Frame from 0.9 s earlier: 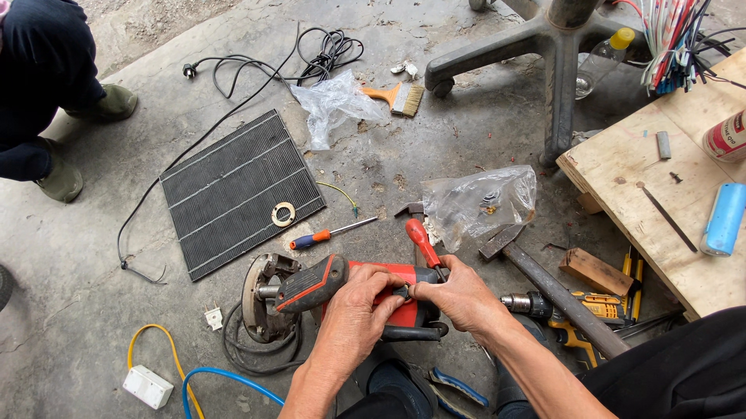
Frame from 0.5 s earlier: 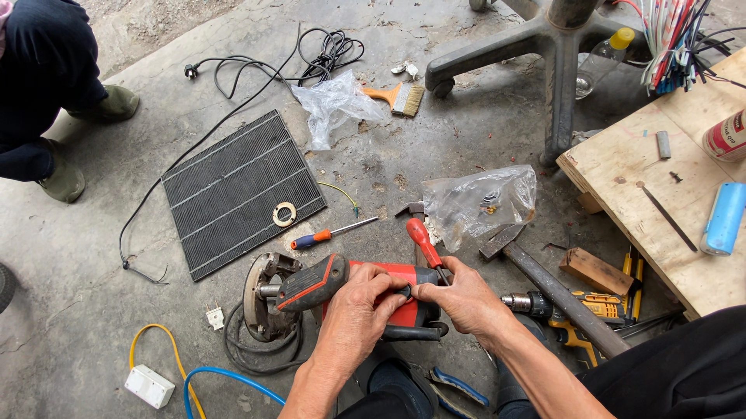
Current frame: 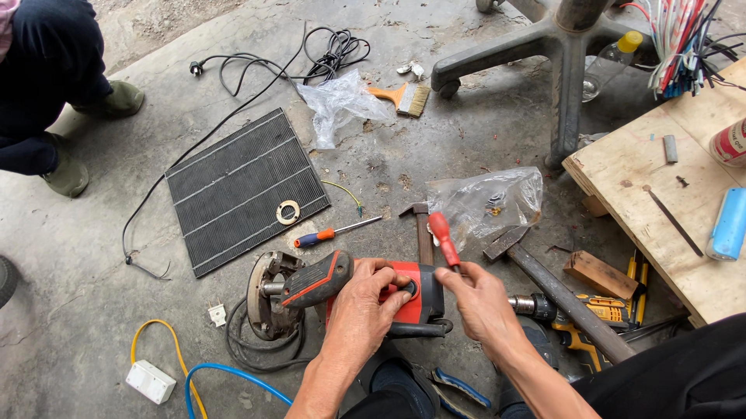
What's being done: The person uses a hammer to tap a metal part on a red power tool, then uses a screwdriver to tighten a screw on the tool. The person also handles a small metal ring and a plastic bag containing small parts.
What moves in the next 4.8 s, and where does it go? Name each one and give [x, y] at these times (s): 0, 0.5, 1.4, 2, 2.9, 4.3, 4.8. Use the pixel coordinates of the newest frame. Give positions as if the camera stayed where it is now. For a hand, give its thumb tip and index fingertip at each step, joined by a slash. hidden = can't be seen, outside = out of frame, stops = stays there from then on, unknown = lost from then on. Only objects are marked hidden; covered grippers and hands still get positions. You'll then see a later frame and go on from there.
red-handled screwdriver: [449, 250] [480, 240] [441, 248] [400, 268] [418, 320] [386, 301] [394, 280]
right hand: [441, 272]/[439, 278] [454, 276]/[449, 262] [424, 281]/[434, 272] [390, 290]/[391, 237] [405, 347]/[419, 331] [383, 297]/[371, 261] [373, 300]/[383, 255]

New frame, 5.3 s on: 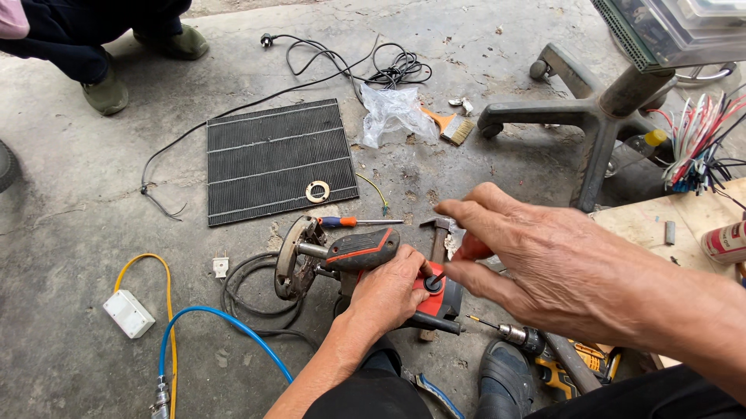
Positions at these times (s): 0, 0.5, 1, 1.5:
red-handled screwdriver: [465, 253] [449, 273] [447, 273] [459, 258]
right hand: [448, 273]/[451, 237] [450, 276]/[445, 255] [432, 264]/[475, 250] [433, 279]/[434, 240]

